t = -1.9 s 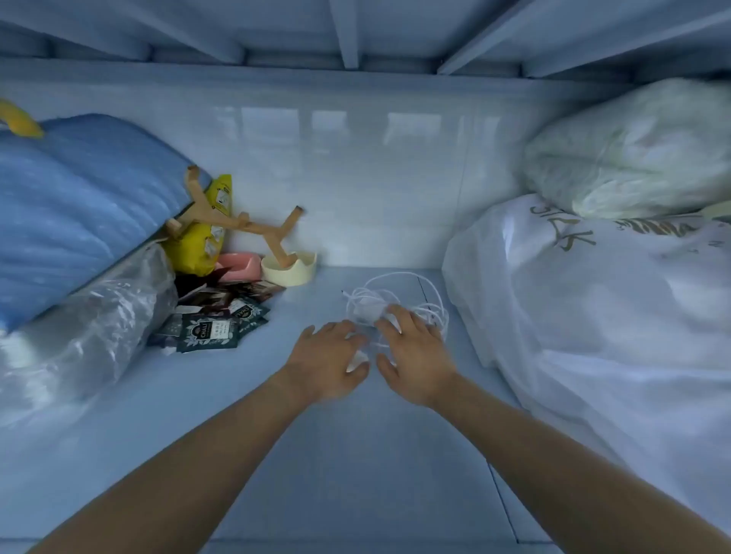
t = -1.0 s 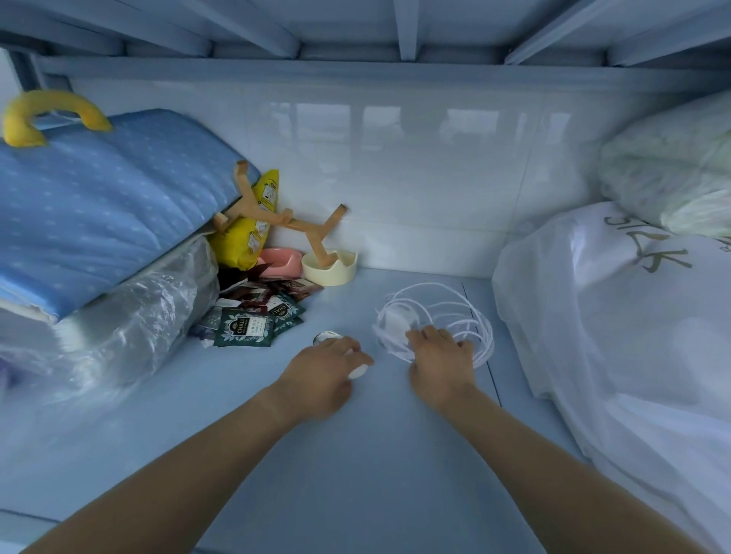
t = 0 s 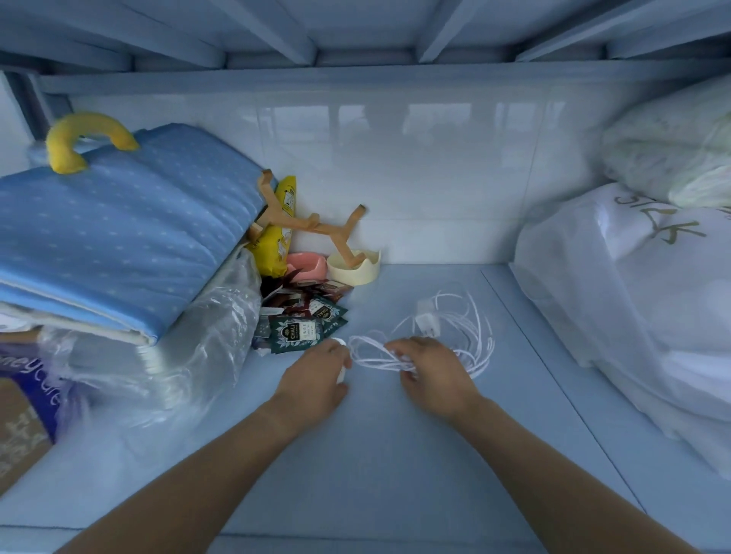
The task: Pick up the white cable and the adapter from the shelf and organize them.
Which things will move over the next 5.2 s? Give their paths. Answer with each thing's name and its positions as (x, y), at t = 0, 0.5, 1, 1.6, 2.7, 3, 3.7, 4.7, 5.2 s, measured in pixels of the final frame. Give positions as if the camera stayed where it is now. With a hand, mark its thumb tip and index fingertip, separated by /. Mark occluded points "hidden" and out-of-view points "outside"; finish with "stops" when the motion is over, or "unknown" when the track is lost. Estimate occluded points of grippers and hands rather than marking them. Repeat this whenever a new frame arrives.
white cable with adapter: (432, 338) (416, 340) (443, 356) (445, 350) (385, 375) (365, 385) (371, 381) (367, 390) (374, 395)
small white oval device: (339, 360) (306, 365) (306, 365) (306, 365) (306, 365) (306, 365) (306, 356) (325, 363) (334, 367)
left hand: (348, 380)/(351, 362) (379, 370)/(374, 330) (420, 333)/(430, 305) (435, 351)/(427, 313) (381, 377)/(364, 324) (344, 387)/(336, 339) (356, 386)/(359, 331) (348, 379)/(359, 351) (346, 390)/(361, 355)
right hand: (412, 373)/(387, 350) (392, 359)/(390, 320) (438, 343)/(447, 330) (440, 348)/(441, 323) (379, 374)/(381, 326) (355, 388)/(356, 329) (356, 386)/(354, 329) (369, 376)/(387, 337) (360, 387)/(392, 364)

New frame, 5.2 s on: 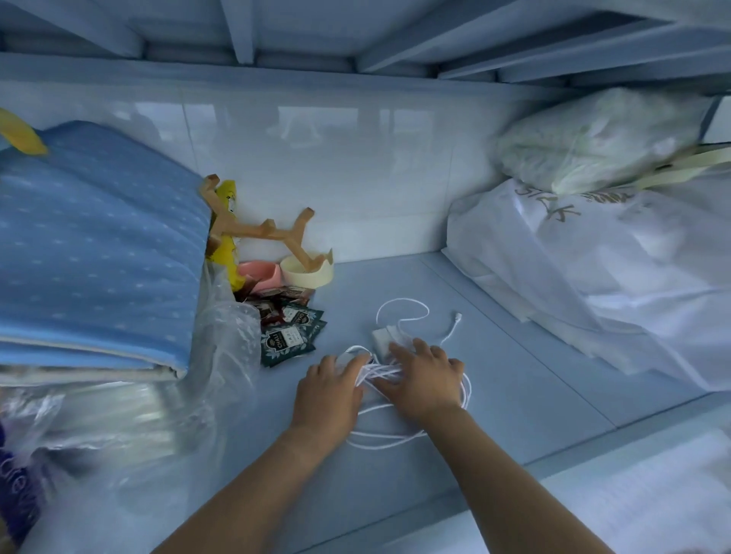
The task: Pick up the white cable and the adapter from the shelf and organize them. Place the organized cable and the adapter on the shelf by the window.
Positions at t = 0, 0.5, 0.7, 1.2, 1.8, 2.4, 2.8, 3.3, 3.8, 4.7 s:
white cable with adapter: (386, 380) (382, 373) (385, 368) (391, 383) (388, 390) (396, 407) (402, 409) (504, 436) hidden hidden
small white oval device: (348, 363) (350, 363) (349, 363) (352, 374) (348, 379) (360, 385) (365, 382) (437, 395) outside hidden
left hand: (361, 382)/(366, 347) (359, 374)/(360, 338) (359, 373)/(361, 338) (356, 390)/(362, 357) (353, 397)/(358, 357) (363, 403)/(377, 363) (366, 408)/(382, 368) (455, 431)/(476, 384) outside unknown
right hand: (372, 376)/(391, 350) (377, 364)/(390, 340) (377, 363)/(388, 344) (376, 379)/(392, 363) (381, 379)/(393, 377) (389, 418)/(392, 366) (401, 413)/(402, 373) (498, 431)/(501, 376) outside unknown

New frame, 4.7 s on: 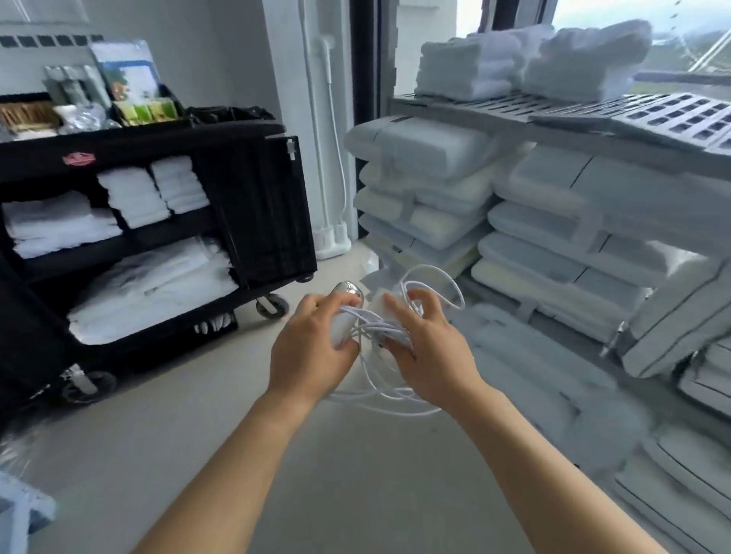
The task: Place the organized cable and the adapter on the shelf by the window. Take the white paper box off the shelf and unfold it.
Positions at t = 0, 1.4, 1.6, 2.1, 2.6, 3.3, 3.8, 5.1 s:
white cable with adapter: (379, 334) outside outside outside outside outside outside hidden
small white oval device: (343, 320) (694, 94) outside outside (730, 113) outside outside hidden
left hand: (352, 341)/(360, 301) (694, 117)/(715, 79) outside outside outside outside (712, 132)/(698, 113) unknown
right hand: (383, 334)/(384, 296) (725, 119)/outside outside outside outside outside (726, 124)/(714, 113) unknown

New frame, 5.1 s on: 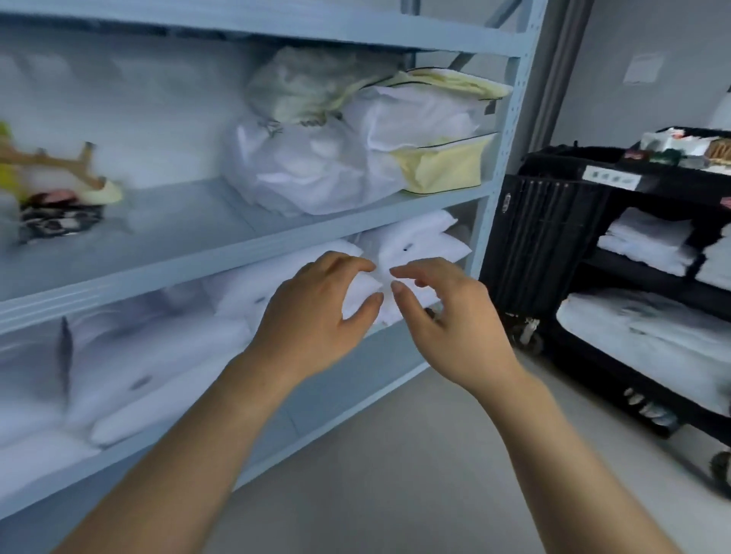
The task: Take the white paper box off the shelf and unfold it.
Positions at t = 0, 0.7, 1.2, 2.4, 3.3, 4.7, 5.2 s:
left hand: (380, 292)/(375, 265) (256, 189)/(247, 172) (113, 154)/(98, 130) outside unknown
right hand: (395, 285)/(391, 271) (257, 179)/(250, 175) (108, 139)/(99, 135) outside unknown

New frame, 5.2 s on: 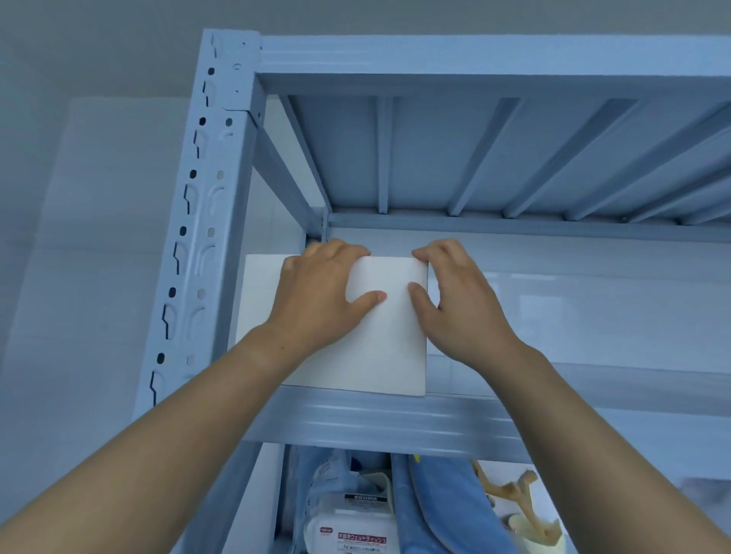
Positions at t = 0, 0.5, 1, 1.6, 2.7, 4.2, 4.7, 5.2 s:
white paper box: (340, 324) (340, 325) (319, 338) (283, 339) outside hidden hidden hidden
left hand: (384, 287)/(366, 247) (383, 293)/(369, 246) (347, 304)/(344, 253) (284, 363)/(296, 324) outside unknown
right hand: (414, 281)/(414, 253) (384, 283)/(399, 241) (363, 296)/(381, 265) (341, 373)/(361, 349) outside unknown

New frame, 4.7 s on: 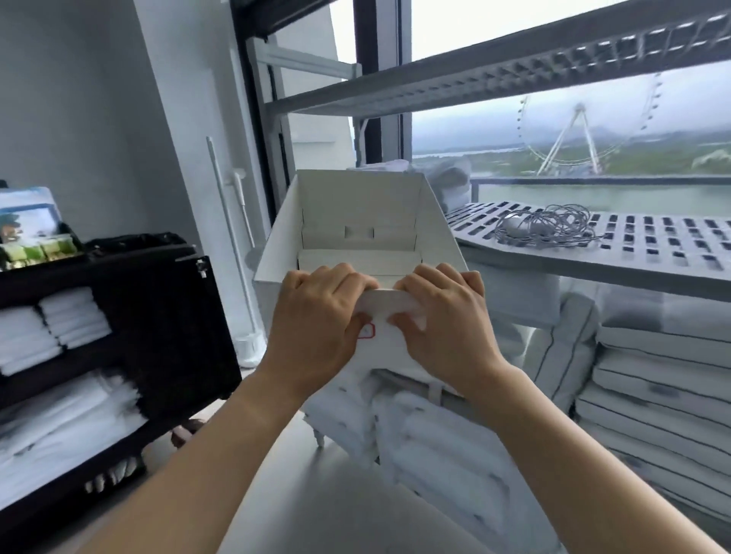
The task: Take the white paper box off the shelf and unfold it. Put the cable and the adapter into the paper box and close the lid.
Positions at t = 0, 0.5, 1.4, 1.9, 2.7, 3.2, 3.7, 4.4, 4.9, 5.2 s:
white cable with adapter: (557, 226) (557, 226) (557, 226) (557, 226) (557, 226) (557, 226) (557, 226) (546, 210) stops
small white oval device: (516, 226) (516, 226) (516, 226) (516, 226) (516, 226) (516, 226) (516, 226) (522, 228) (513, 214) (515, 210)
white paper box: (363, 268) (485, 218) (650, 181) (690, 207) (668, 227) (714, 234) stops
left hand: (366, 310)/(367, 291) (516, 239)/(522, 215) (653, 193)/(665, 173) (723, 207)/outside (724, 194)/(717, 171) (613, 189)/(605, 173) (535, 207)/(535, 189) (537, 230)/(538, 209) (518, 220)/(536, 212) (536, 224)/(539, 211)
right hand: (398, 321)/(402, 302) (541, 242)/(550, 227) (682, 197)/(693, 182) outside outside (629, 183)/(628, 169) (549, 198)/(545, 188) (538, 225)/(540, 203) (539, 228)/(545, 213) (532, 234)/(541, 213)

